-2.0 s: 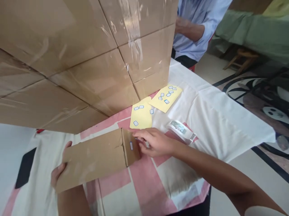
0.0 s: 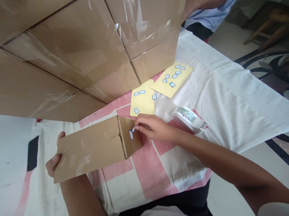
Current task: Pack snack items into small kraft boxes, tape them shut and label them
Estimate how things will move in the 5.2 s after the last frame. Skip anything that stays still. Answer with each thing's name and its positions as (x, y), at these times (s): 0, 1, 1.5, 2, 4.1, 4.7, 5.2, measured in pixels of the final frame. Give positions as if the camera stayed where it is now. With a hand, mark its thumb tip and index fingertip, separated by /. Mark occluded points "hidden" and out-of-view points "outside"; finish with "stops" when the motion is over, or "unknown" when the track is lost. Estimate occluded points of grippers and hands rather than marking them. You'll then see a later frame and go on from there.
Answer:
small kraft box: (94, 147) (92, 149) (91, 150) (91, 149) (96, 151) (130, 155) (109, 190)
blue-edged label sticker: (134, 129) (131, 135) (131, 137) (131, 136) (141, 147) hidden hidden
right hand: (136, 129)/(138, 132) (134, 138)/(134, 138) (134, 135)/(134, 139) (133, 137)/(134, 138) (142, 177)/(141, 150) unknown

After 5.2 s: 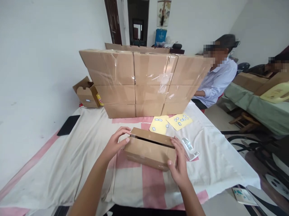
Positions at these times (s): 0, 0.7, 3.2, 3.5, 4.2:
small kraft box: (150, 149) (148, 154) (199, 104) (195, 103) hidden
yellow snack pack: (100, 100) (100, 100) hidden hidden (91, 89)
right hand: (170, 158)/(172, 142) (169, 157)/(169, 146) (196, 107)/(202, 105) (183, 110)/(185, 106) (92, 101)/(97, 97)

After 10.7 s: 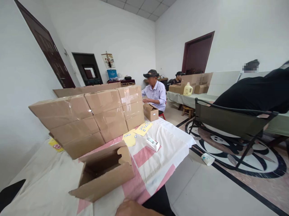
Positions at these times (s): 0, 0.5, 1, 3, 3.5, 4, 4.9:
small kraft box: (105, 173) (105, 173) (105, 173) (112, 174) (115, 171) (115, 173) (112, 175)
red snack bag: hidden hidden hidden (113, 147) hidden hidden (118, 165)

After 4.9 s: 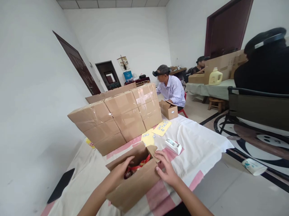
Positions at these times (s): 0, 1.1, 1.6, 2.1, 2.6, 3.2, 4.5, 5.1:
small kraft box: (133, 177) (130, 178) (132, 177) (130, 163) (131, 159) stops
red snack bag: (138, 167) hidden hidden hidden (128, 148) stops
left hand: (134, 178)/(136, 158) (116, 180)/(118, 166) (129, 191)/(128, 173) (129, 166)/(127, 154) (168, 137)/(169, 137) (167, 138)/(169, 138) (176, 145)/(168, 134) (178, 148)/(172, 136)
right hand: (156, 167)/(154, 157) (146, 169)/(148, 150) (160, 155)/(160, 146) (176, 146)/(174, 147) (177, 144)/(174, 137) (176, 146)/(173, 141) (171, 141)/(176, 143) (175, 142)/(179, 145)

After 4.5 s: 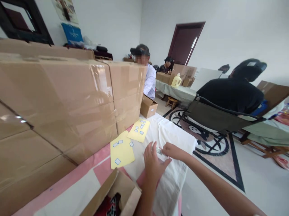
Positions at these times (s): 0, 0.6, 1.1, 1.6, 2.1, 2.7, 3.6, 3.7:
right hand: (160, 152)/(167, 155) (166, 153)/(170, 157) (167, 155)/(171, 160) (166, 156)/(171, 163) (165, 156)/(172, 163) (168, 153)/(175, 163) (168, 158)/(174, 161) (168, 159)/(174, 162)

